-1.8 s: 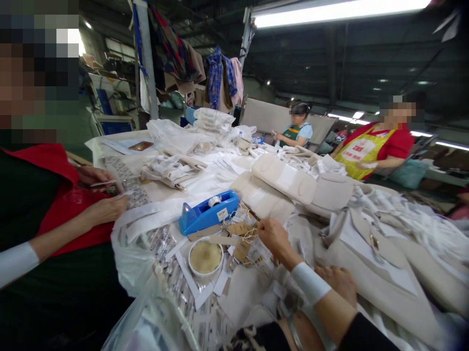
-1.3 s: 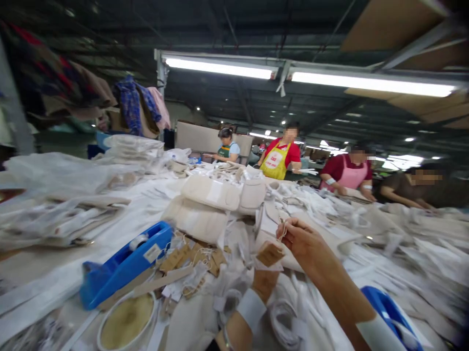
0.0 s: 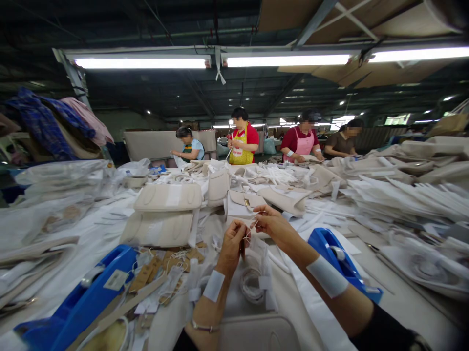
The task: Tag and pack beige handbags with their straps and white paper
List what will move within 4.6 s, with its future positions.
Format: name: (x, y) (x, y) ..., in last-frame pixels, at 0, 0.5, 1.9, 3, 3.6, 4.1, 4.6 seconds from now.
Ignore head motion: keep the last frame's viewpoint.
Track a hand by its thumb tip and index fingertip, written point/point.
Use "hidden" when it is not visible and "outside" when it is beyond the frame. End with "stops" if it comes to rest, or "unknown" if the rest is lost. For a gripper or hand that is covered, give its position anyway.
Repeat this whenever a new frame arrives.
beige handbag with coiled straps: (243, 320) (243, 320) (243, 320) (243, 320) (243, 319) (246, 313) (243, 308)
left hand: (247, 225)/(245, 230) (243, 223)/(242, 229) (224, 220)/(224, 223) (220, 220)/(217, 224) (233, 257)/(237, 253) (235, 259)/(236, 251) (237, 259)/(234, 246)
right hand: (254, 218)/(255, 212) (246, 214)/(246, 208) (238, 232)/(237, 228) (237, 230)/(237, 233) (244, 243)/(246, 244) (237, 252)/(241, 255) (238, 244)/(242, 249)

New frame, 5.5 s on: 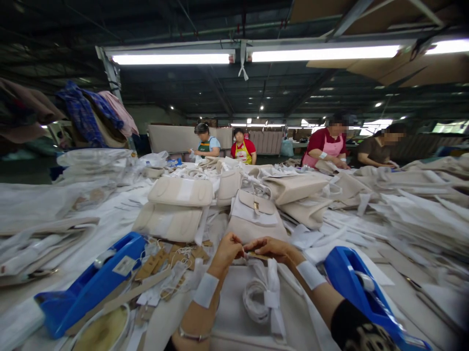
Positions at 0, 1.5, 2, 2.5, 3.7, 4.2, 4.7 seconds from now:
brown hang tag with string: (251, 249) (247, 243) (259, 237) hidden hidden (236, 263) hidden
beige handbag with coiled straps: (247, 330) (246, 335) (247, 339) (246, 326) (247, 344) outside (249, 350)
left hand: (243, 250)/(240, 242) (244, 237)/(242, 241) (248, 251)/(254, 251) (237, 244)/(239, 248) (239, 248)/(244, 251) (233, 236)/(242, 234) (234, 267)/(241, 264)
right hand: (257, 255)/(247, 249) (247, 250)/(244, 240) (262, 234)/(262, 237) (253, 242)/(252, 252) (275, 234)/(274, 233) outside/(211, 336) (258, 276)/(243, 263)

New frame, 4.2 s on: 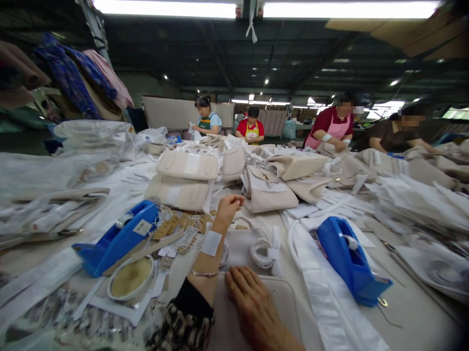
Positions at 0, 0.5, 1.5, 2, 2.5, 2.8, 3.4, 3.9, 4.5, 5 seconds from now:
beige handbag with coiled straps: (245, 289) (251, 285) (247, 291) (249, 292) (249, 284) (250, 288) (251, 293) (249, 294) (245, 302) (245, 302)
long white paper strip: hidden hidden hidden hidden hidden hidden (329, 283) (328, 282) (314, 267) (290, 273)
small white paper scrap: hidden hidden hidden (286, 214) (317, 188) hidden hidden hidden hidden hidden
left hand: (238, 206)/(246, 204) (239, 231)/(244, 229) (238, 228)/(244, 226) (239, 227)/(245, 226) (238, 227)/(244, 226) (239, 227)/(245, 227) (240, 227)/(246, 227) (239, 227)/(245, 228) (258, 225)/(261, 216) (267, 233)/(270, 211)
right hand: (244, 302)/(223, 276) (262, 235)/(248, 226) (268, 224)/(262, 221) (282, 225)/(279, 210) (315, 197)/(316, 191) (303, 223)/(307, 221) (301, 234)/(305, 233) (311, 226)/(311, 227) (299, 220)/(301, 221) (271, 239)/(258, 222)

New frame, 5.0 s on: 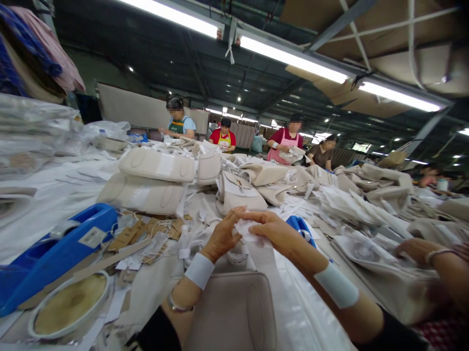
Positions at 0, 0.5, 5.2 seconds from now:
long white paper strip: (265, 263) (264, 289) outside
left hand: (244, 231)/(248, 210) (241, 227)/(255, 225) (210, 220)/(210, 218)

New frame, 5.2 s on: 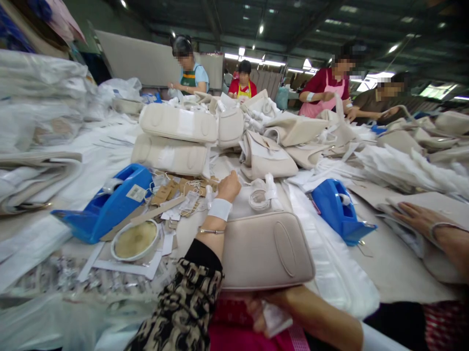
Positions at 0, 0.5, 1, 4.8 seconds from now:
beige handbag with coiled straps: (256, 242) (254, 230) (257, 226) (250, 236)
long white paper strip: (276, 317) (264, 235) (257, 185) (250, 177)
left hand: (236, 181)/(236, 179) (238, 179)/(241, 176) (239, 177)/(241, 169) (246, 174)/(247, 178)

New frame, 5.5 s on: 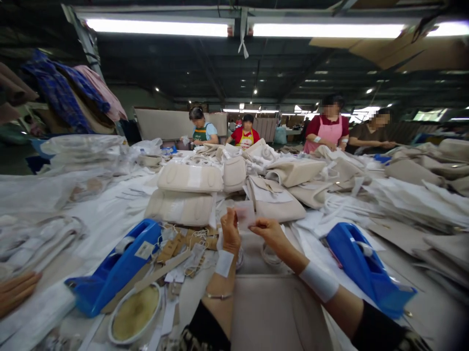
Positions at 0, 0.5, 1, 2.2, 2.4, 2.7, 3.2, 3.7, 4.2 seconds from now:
long white paper strip: (245, 222) (253, 244) (252, 267) (257, 293) (258, 291) (257, 302) (260, 321) (263, 321) (265, 336)
left hand: (231, 208)/(247, 213) (254, 234)/(258, 234) (243, 243)/(259, 239) (254, 242)/(260, 237) (244, 231)/(254, 227) (253, 305)/(273, 298) (264, 335)/(275, 311) (263, 344)/(274, 313) (266, 350)/(274, 316)
right hand: (251, 228)/(252, 232) (255, 239)/(252, 241) (261, 274)/(255, 284) (279, 347)/(260, 340) (276, 349)/(258, 342) outside outside outside outside

